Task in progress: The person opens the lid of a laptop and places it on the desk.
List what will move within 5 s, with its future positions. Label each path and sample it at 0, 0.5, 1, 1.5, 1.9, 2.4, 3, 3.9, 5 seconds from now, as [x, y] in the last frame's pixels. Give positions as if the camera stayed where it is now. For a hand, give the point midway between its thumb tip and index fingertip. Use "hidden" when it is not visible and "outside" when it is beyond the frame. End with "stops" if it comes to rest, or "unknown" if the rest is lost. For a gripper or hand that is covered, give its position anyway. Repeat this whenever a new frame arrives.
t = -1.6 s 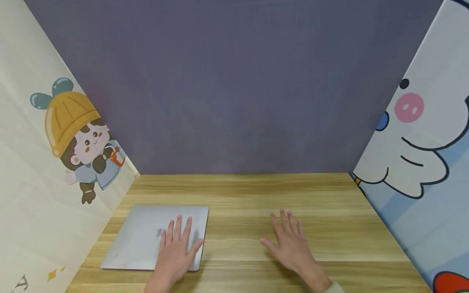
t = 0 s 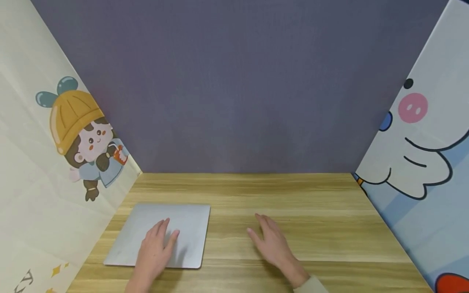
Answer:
left hand: [173, 227] [164, 227] [154, 228] [146, 227] [141, 226] [131, 226] [123, 227] [123, 232] [125, 234]
right hand: [255, 223] [244, 223] [236, 223] [227, 223] [222, 224] [215, 225] [205, 228] [199, 233] [199, 235]

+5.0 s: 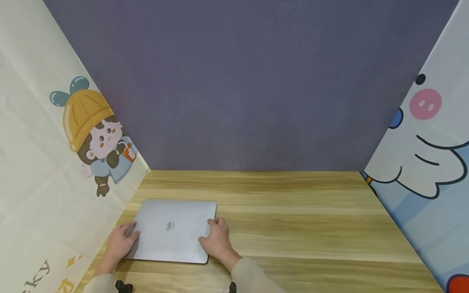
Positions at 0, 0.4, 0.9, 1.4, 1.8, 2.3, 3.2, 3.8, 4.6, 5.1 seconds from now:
silver laptop: [169, 230] [171, 229] [174, 230] [179, 230] [185, 230] [189, 230] [198, 230] [207, 229] [216, 230] [220, 230]
left hand: [134, 229] [135, 230] [139, 230] [144, 231] [151, 230] [155, 231] [164, 231] [174, 230] [183, 230] [187, 231]
right hand: [206, 232] [207, 232] [211, 232] [215, 232] [222, 232] [226, 231] [235, 230] [243, 230] [254, 229] [259, 229]

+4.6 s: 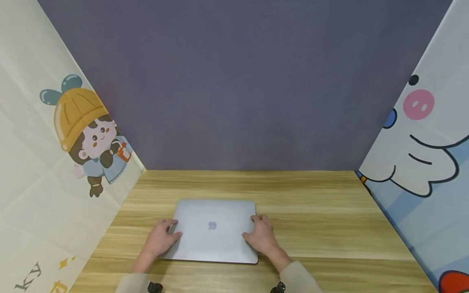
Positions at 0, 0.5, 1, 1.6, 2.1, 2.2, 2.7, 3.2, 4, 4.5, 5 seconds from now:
silver laptop: [212, 230] [216, 230] [220, 230] [228, 231] [233, 232] [234, 233] [241, 233] [245, 234] [247, 234] [248, 236] [249, 240]
left hand: [178, 231] [182, 231] [188, 231] [194, 233] [199, 234] [201, 234] [207, 234] [212, 235] [215, 237] [215, 239] [216, 242]
right hand: [250, 228] [255, 229] [261, 229] [267, 230] [272, 231] [274, 231] [280, 231] [284, 232] [287, 234] [287, 237] [290, 241]

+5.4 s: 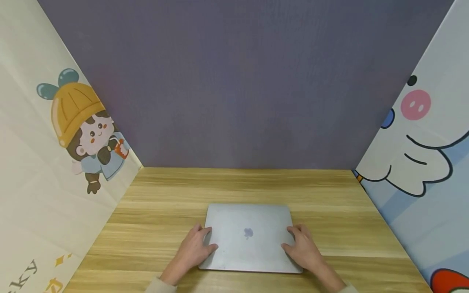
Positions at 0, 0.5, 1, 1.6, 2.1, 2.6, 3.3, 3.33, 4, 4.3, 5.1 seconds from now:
silver laptop: [248, 237] [250, 236] [254, 230] [254, 230] [254, 230] [259, 223] [260, 222] [260, 222] [261, 218] stops
left hand: [215, 240] [216, 244] [222, 245] stops
right hand: [289, 240] [288, 246] [286, 247] [288, 250] [288, 251] [294, 241] [294, 242] [294, 241] [295, 234] [296, 233] [297, 231]

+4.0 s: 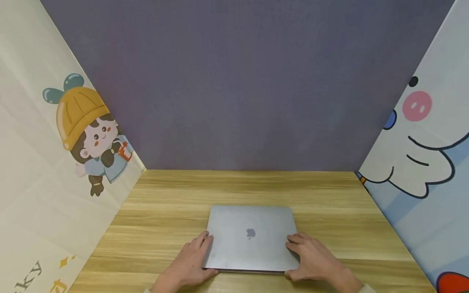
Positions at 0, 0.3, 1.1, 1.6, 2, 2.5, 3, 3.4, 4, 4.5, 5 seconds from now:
right hand: [287, 261] [288, 260] [289, 258] [291, 256] [291, 256] [290, 249] [291, 246] [292, 239] [292, 232] [292, 222] [291, 219]

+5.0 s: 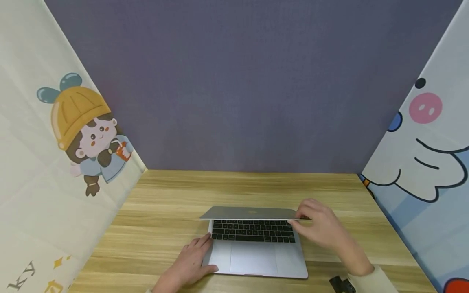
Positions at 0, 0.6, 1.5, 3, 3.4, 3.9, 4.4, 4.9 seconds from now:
silver laptop: [254, 237] [253, 236] [250, 234] [250, 227] [250, 225] [250, 222] stops
right hand: [295, 224] [295, 214] [292, 201] [289, 182] [287, 178] [285, 172] [285, 170] [284, 167]

